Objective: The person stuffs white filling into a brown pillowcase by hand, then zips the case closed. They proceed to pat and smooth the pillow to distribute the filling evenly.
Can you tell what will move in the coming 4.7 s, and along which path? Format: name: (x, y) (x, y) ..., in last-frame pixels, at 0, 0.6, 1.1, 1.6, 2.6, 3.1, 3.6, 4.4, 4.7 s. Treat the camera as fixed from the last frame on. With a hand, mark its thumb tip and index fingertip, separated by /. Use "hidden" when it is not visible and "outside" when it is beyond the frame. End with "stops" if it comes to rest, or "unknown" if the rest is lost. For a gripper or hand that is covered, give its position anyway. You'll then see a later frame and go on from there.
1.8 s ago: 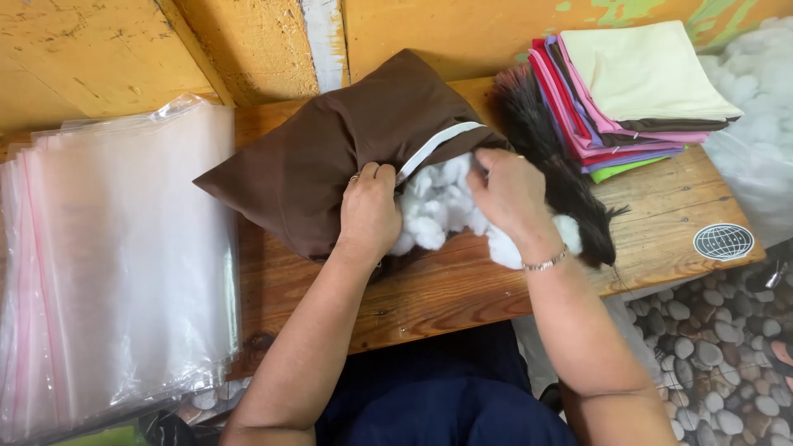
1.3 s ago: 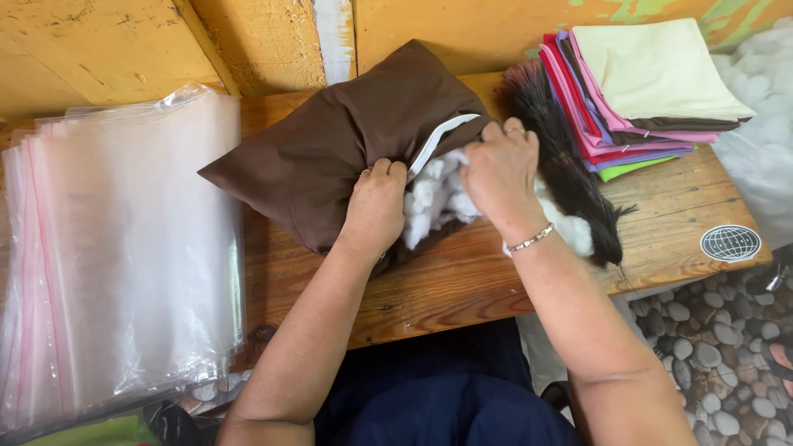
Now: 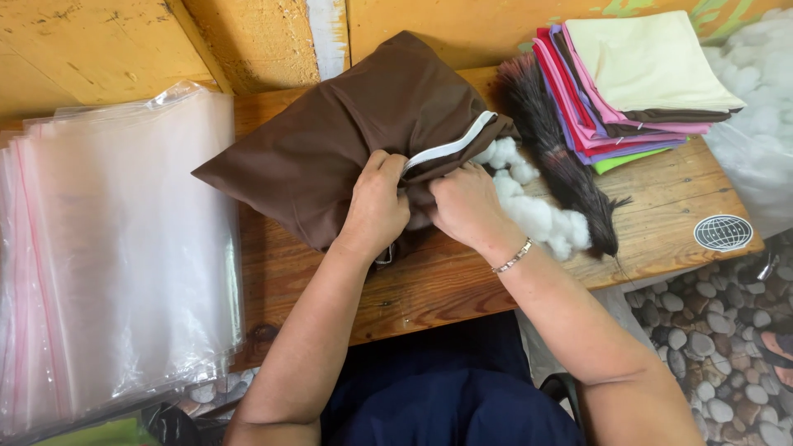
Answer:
brown pillowcase: (347, 139) (345, 134) (349, 137) (342, 134) (335, 139) (334, 136) (325, 138) (331, 138) (333, 138)
pile of white filling: (514, 198) (484, 183) (483, 183) (451, 172) (455, 178) (465, 174) (464, 157) (446, 168) (446, 160)
left hand: (393, 194)/(405, 174) (427, 201)/(418, 164) (412, 205)/(422, 167) (429, 207)/(423, 164) (455, 160)/(421, 132) (442, 165)/(453, 133) (448, 180)/(442, 147) (410, 152)/(411, 128) (407, 131)/(411, 117)
right hand: (436, 207)/(440, 201) (452, 215)/(440, 180) (518, 188)/(518, 152) (454, 177)/(453, 158) (466, 183)/(471, 136) (465, 176)/(478, 145) (488, 170)/(461, 139) (491, 184)/(487, 157) (480, 173)/(499, 163)

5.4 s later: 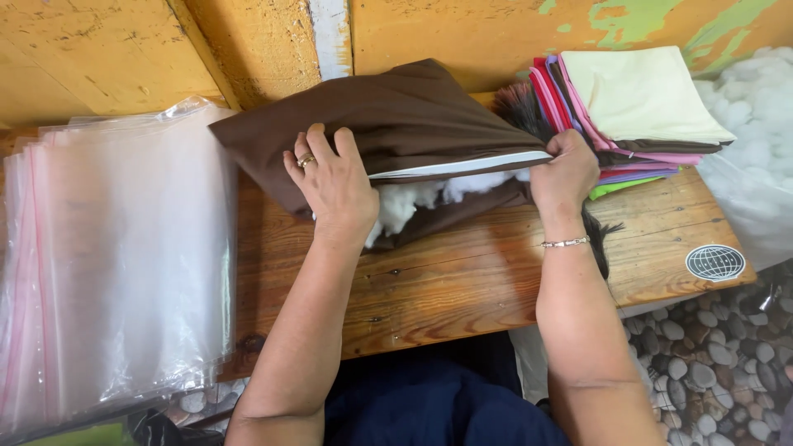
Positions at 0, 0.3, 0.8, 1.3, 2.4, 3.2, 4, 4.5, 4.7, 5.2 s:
brown pillowcase: (390, 139) (385, 139) (370, 138) (384, 136) (401, 133) stops
pile of white filling: (421, 198) (444, 210) (429, 206) (421, 191) (423, 203) (416, 199) (424, 198) stops
left hand: (350, 186)/(343, 143) (438, 226)/(409, 157) (388, 183)/(392, 179) (378, 179)/(371, 164) (355, 172)/(360, 162) (390, 182)/(370, 162) (413, 181)/(389, 134) (382, 184)/(380, 171) (349, 180)/(336, 158) (388, 192)/(387, 161)
right hand: (540, 152)/(548, 152) (512, 171)/(519, 144) (460, 202)/(463, 168) (462, 188)/(479, 130) (457, 180)/(468, 173) (441, 198)/(453, 150) (414, 206)/(442, 175) (463, 181)/(467, 179) (501, 176)/(505, 163) (439, 204)/(449, 171)

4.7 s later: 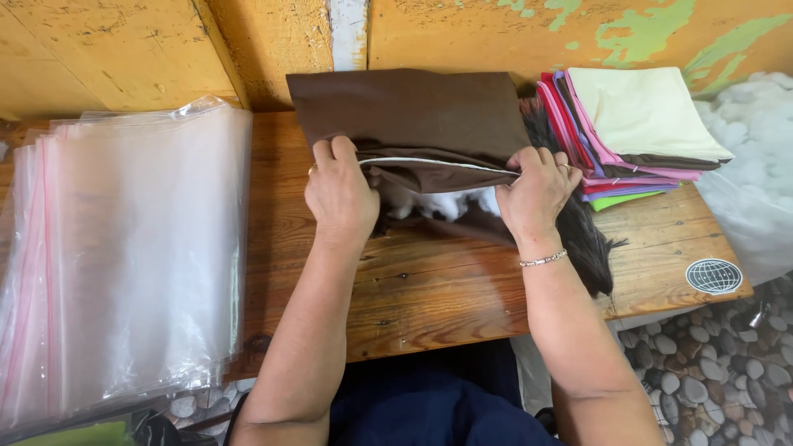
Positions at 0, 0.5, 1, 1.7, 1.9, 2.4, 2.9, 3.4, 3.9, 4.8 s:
brown pillowcase: (415, 139) (416, 141) (415, 138) (419, 137) (413, 138) (411, 136) (412, 141) (424, 141) (422, 145) (401, 177)
pile of white filling: (440, 202) (436, 202) (433, 203) (451, 197) (446, 198) (436, 202) (437, 210) (466, 182) hidden hidden
left hand: (360, 182)/(349, 160) (397, 196)/(398, 165) (349, 181)/(343, 168) (426, 212)/(390, 174) (423, 199)/(417, 150) (363, 177)/(367, 173) (348, 196)/(333, 173) (396, 169)/(369, 150) (329, 168)/(329, 127) (408, 206)/(358, 184)
right hand: (509, 183)/(513, 171) (447, 209)/(459, 177) (498, 186)/(514, 165) (475, 195)/(487, 181) (436, 216)/(449, 184) (510, 170)/(513, 171) (498, 219)/(525, 164) (543, 185)/(539, 174) (605, 203)/(615, 200) (501, 205)/(508, 162)

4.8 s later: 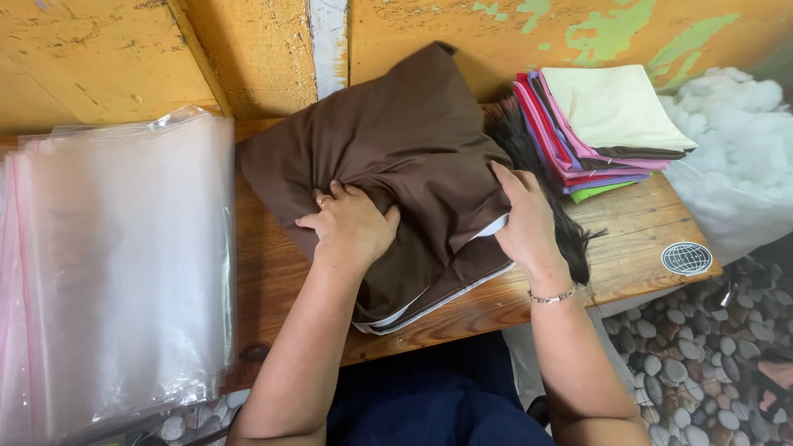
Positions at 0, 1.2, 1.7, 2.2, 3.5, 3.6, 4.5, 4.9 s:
brown pillowcase: (390, 180) (387, 182) (385, 178) (383, 181) (369, 188) (363, 184) (414, 225) (414, 225)
left hand: (399, 208)/(348, 189) (442, 234)/(426, 196) (424, 207)/(408, 164) (500, 263)/(464, 226) (452, 235)/(447, 225) (462, 230)/(458, 216) (611, 338)/(611, 317) (618, 383)/(614, 378)
right hand: (489, 203)/(493, 161) (527, 223)/(522, 191) (528, 211)/(532, 177) (528, 177)/(527, 161) (579, 274)/(578, 246) (609, 312)/(611, 299) (521, 352)/(538, 350) (498, 361)/(496, 352)

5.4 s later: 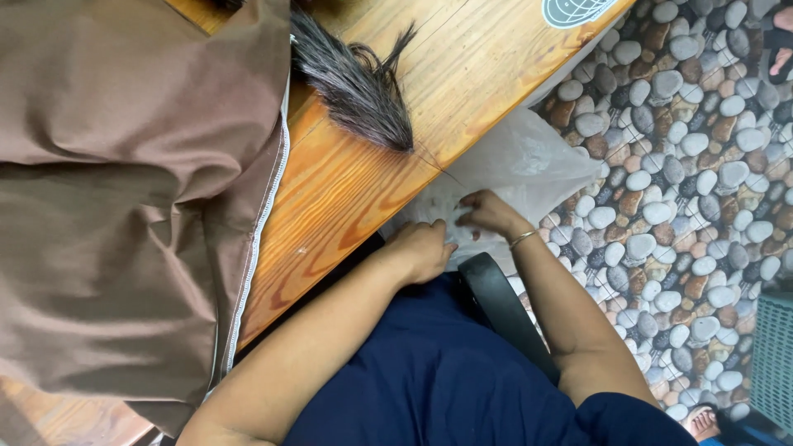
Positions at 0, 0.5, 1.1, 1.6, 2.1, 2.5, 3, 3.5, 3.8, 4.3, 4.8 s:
handful of white filling: hidden hidden hidden (481, 220) (470, 226) (454, 236) (479, 221) (553, 215) (516, 208) (509, 222) (429, 320)
left hand: (454, 244)/(438, 228) (448, 267)/(432, 217) (444, 256)/(429, 228) (472, 249)/(444, 172) (455, 226)/(440, 181) (443, 214)/(451, 202) (460, 231)/(471, 185) (448, 199)/(441, 198) (467, 221)/(440, 206) (467, 246)/(452, 233) (266, 328)/(268, 333)
right hand: (458, 223)/(455, 214) (446, 215)/(447, 196) (421, 225)/(431, 214) (481, 207)/(470, 194) (474, 231)/(462, 215) (452, 249)/(445, 230) (476, 217)/(471, 210) (562, 208)/(540, 192) (518, 198)/(509, 191) (518, 214)/(507, 205) (439, 332)/(431, 313)

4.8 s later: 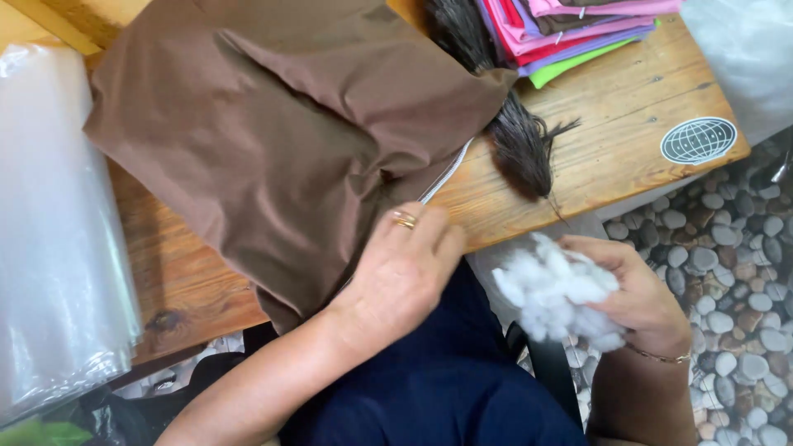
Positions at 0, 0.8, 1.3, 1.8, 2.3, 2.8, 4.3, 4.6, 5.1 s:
brown pillowcase: (291, 136) (302, 115) (307, 108) (306, 103) (309, 105) (304, 111) (309, 103) stops
handful of white filling: (555, 292) (452, 244) (371, 222) (358, 198) hidden hidden hidden hidden hidden
left hand: (442, 248)/(443, 252) (365, 204)/(361, 214) (311, 152)/(307, 144) (333, 194)/(332, 193) (359, 207)/(363, 214) (369, 208)/(354, 179) (386, 219)/(381, 204) (393, 219)/(388, 176) (411, 234)/(401, 189)
right hand: (568, 299)/(552, 291) (443, 241)/(451, 234) (369, 227)/(366, 204) (353, 231)/(351, 152) (400, 163)/(409, 160) (410, 213)/(402, 182) (388, 239)/(388, 225) (422, 233)/(426, 213) (476, 171)/(477, 156)

